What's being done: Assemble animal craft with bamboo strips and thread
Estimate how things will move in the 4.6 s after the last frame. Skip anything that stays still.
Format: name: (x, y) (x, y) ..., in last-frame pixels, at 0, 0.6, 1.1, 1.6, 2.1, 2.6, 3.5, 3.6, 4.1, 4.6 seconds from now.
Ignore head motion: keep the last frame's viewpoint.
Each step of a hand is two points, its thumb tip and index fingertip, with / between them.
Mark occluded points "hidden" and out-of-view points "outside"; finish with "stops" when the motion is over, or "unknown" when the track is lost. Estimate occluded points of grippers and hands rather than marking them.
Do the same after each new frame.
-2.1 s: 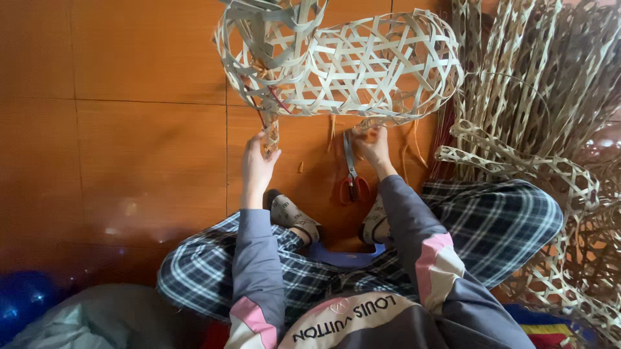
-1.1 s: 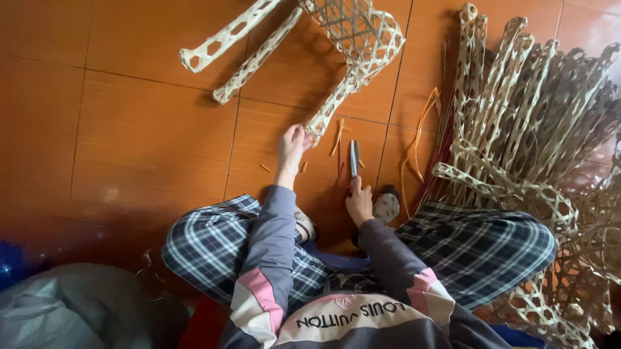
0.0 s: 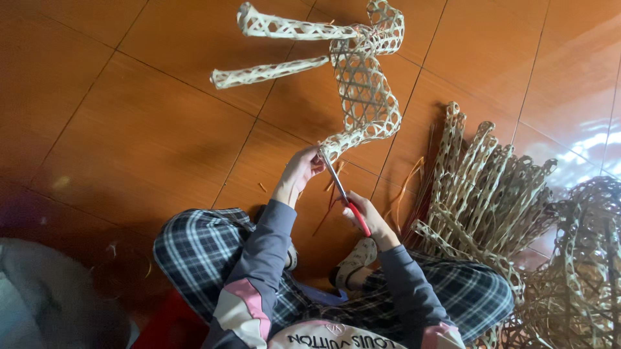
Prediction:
woven bamboo horse figure: (361, 85) (366, 85) (372, 92) (378, 93) (377, 94) (381, 98) (371, 109) stops
red-handled scissors: (346, 200) (340, 202) (346, 220) (339, 207) (325, 195) (320, 221) stops
left hand: (321, 142)/(322, 152) (321, 142)/(323, 152) (321, 167)/(312, 170) (317, 174)/(317, 180) (311, 176)/(313, 180) (326, 163)/(324, 148) (322, 196)/(320, 181) (332, 205)/(319, 183) (363, 171)/(344, 169) (355, 180)/(344, 185)
right hand: (341, 211)/(339, 204) (338, 209)/(341, 206) (340, 229)/(344, 223) (335, 216)/(333, 209) (323, 205)/(323, 200) (324, 235)/(323, 231) (378, 141)/(374, 151) (379, 140)/(374, 151) (333, 190)/(323, 194) (319, 199)/(325, 204)

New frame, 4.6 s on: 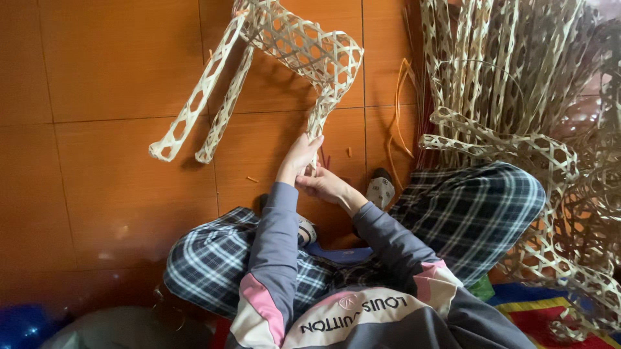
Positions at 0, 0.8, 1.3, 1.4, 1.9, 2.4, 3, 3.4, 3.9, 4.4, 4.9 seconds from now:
woven bamboo horse figure: (296, 47) (290, 47) (328, 17) (333, 55) (346, 55) (341, 61) (350, 82) (355, 58) (354, 51) stops
left hand: (324, 136)/(319, 145) (233, 78)/(207, 57) (254, 106)/(238, 101) (266, 126)/(252, 119) (271, 127)/(266, 124) (285, 124)/(263, 101) (289, 107)/(283, 99) (286, 136)/(269, 113) (278, 139)/(276, 132) (278, 136)/(269, 122) (283, 113)/(274, 110)
right hand: (293, 179)/(302, 180) (305, 137)/(311, 125) (352, 111)/(354, 101) (354, 111)/(357, 102) (359, 110)/(361, 102) (375, 91)/(378, 85) (381, 95)/(384, 83) (376, 121)/(377, 107) (367, 111)/(376, 100) (368, 104)/(377, 94) (372, 102)/(375, 98)

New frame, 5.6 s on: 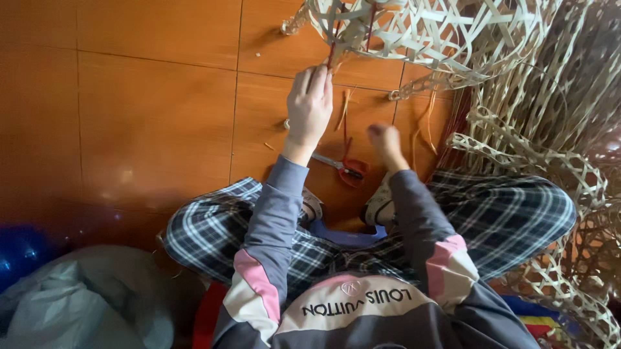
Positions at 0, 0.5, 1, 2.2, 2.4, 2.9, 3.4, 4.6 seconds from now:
woven bamboo horse figure: (417, 27) (421, 13) (428, 15) (423, 5) (425, 7) (426, 15) (428, 17) (451, 32)
short red tying strip: (345, 128) (347, 127) (353, 143) (356, 106) (355, 105) (361, 87) (363, 83) (369, 91)
left hand: (329, 74)/(326, 67) (331, 73)/(329, 72) (333, 62)/(327, 46) (361, 69)/(349, 67) (360, 67)/(351, 74) (364, 78)/(350, 78) (366, 79)/(351, 80) (380, 57)/(387, 23)
right hand: (369, 129)/(368, 126) (344, 125)/(352, 116) (361, 129)/(363, 127) (359, 115)/(357, 111) (359, 114)/(356, 110) (355, 92)/(354, 88) (358, 91)/(360, 90) (359, 108)/(363, 101)

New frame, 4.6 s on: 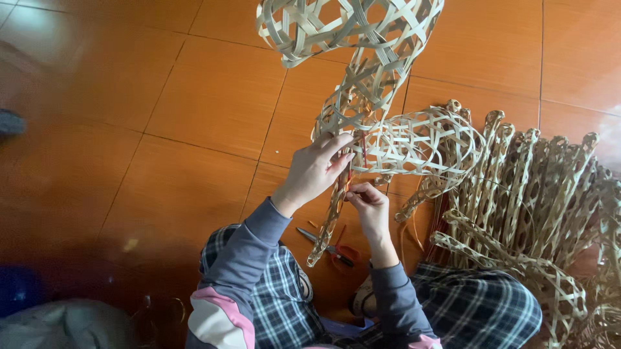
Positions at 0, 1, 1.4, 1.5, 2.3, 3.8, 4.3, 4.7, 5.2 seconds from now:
woven bamboo horse figure: (393, 145) (384, 148) (390, 149) (395, 152) (377, 113) (373, 112) (373, 114) (370, 116) hidden
short red tying strip: (348, 180) (345, 184) (348, 184) (353, 184) (347, 166) (340, 152) (338, 164) (338, 171) hidden
left hand: (350, 155)/(353, 137) (348, 155)/(356, 143) (350, 160)/(349, 140) (355, 169)/(349, 149) (344, 156)/(342, 138) (340, 154)/(324, 142) (335, 152)/(331, 151) (278, 126)/(271, 115) unknown
right hand: (344, 195)/(347, 189) (350, 200)/(355, 204) (351, 198)/(356, 197) (355, 195)/(361, 195) (334, 182)/(345, 172) (356, 141)/(365, 140) (326, 188)/(335, 193) (334, 222)/(340, 214) (338, 231)/(341, 221)

